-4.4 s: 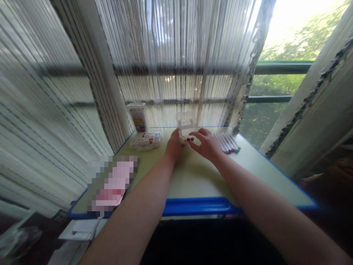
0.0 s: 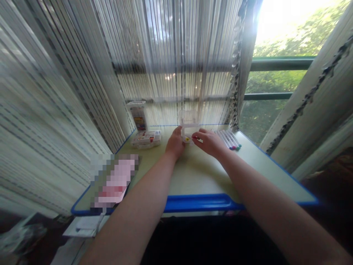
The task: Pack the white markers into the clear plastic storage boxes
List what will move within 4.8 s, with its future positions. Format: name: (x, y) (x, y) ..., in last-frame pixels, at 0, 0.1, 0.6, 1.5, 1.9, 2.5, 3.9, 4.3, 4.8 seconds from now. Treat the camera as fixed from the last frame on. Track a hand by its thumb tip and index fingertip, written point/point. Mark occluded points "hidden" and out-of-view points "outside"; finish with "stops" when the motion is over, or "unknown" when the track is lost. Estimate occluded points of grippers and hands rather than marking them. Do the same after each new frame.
clear plastic storage box with hinged lid: (190, 130) (189, 130) (190, 131) (190, 131) (192, 132) (190, 133) (182, 129) (184, 131) (186, 131)
white marker with brown cap: hidden hidden hidden hidden (198, 138) (197, 140) (190, 136) hidden hidden
white marker with purple cap: hidden hidden hidden hidden hidden hidden (204, 122) (187, 135) (186, 136)
right hand: (193, 139)/(192, 139) (192, 139)/(192, 139) (190, 140)/(188, 135) (192, 141)/(188, 137) (202, 129)/(199, 127) (207, 142)/(204, 139) (222, 120)/(212, 120) (191, 134)/(187, 133) (187, 142)/(184, 137)

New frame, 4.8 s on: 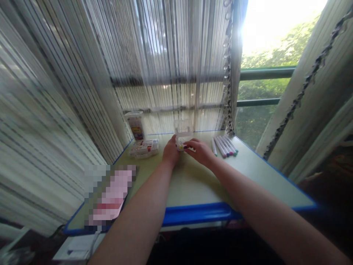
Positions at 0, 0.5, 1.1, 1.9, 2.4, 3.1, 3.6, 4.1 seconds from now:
right hand: (185, 149)/(182, 145) (187, 149)/(184, 147) (188, 146)/(185, 145) (188, 149)/(186, 146) (188, 150)/(186, 147) (188, 151)/(188, 148) (188, 150)/(189, 148) (206, 144)/(207, 143)

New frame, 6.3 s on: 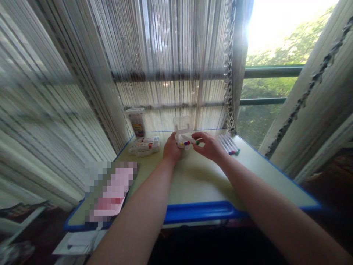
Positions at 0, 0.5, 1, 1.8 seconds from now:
right hand: (195, 145)/(191, 138) (190, 146)/(189, 142) (191, 145)/(189, 141) (207, 140)/(209, 134)

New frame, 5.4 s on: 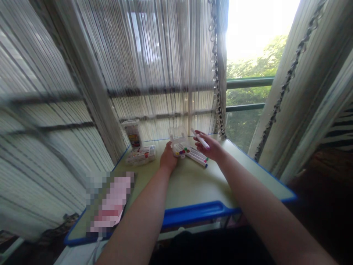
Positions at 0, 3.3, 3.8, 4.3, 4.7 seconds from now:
white marker with blue cap: (197, 160) (197, 160) (192, 155) (203, 155) (199, 144)
white marker with teal cap: (200, 139) (188, 147) (188, 149) hidden hidden
right hand: (200, 135)/(194, 132) (190, 146)/(187, 142) (189, 160)/(192, 157) (197, 143)/(201, 151) (205, 138)/(206, 141)

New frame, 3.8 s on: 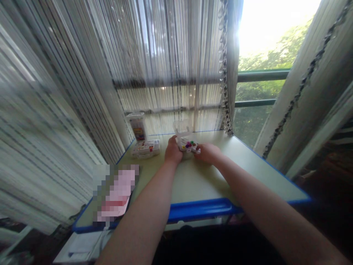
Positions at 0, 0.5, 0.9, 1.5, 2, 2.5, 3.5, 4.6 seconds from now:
white marker with blue cap: (196, 150) (208, 151) (204, 140) (192, 141) (188, 144) (187, 145) (183, 141) (183, 141)
white marker with pink cap: (202, 152) (202, 152) (202, 152) (202, 152) (202, 152) (202, 152) (202, 152) (199, 143)
right hand: (194, 155)/(196, 153) (202, 138)/(207, 146) (210, 133)/(212, 136) (189, 144)/(192, 141) (187, 148)/(188, 144) (187, 149)/(184, 146) (198, 141)/(197, 141) (200, 145)/(198, 142)

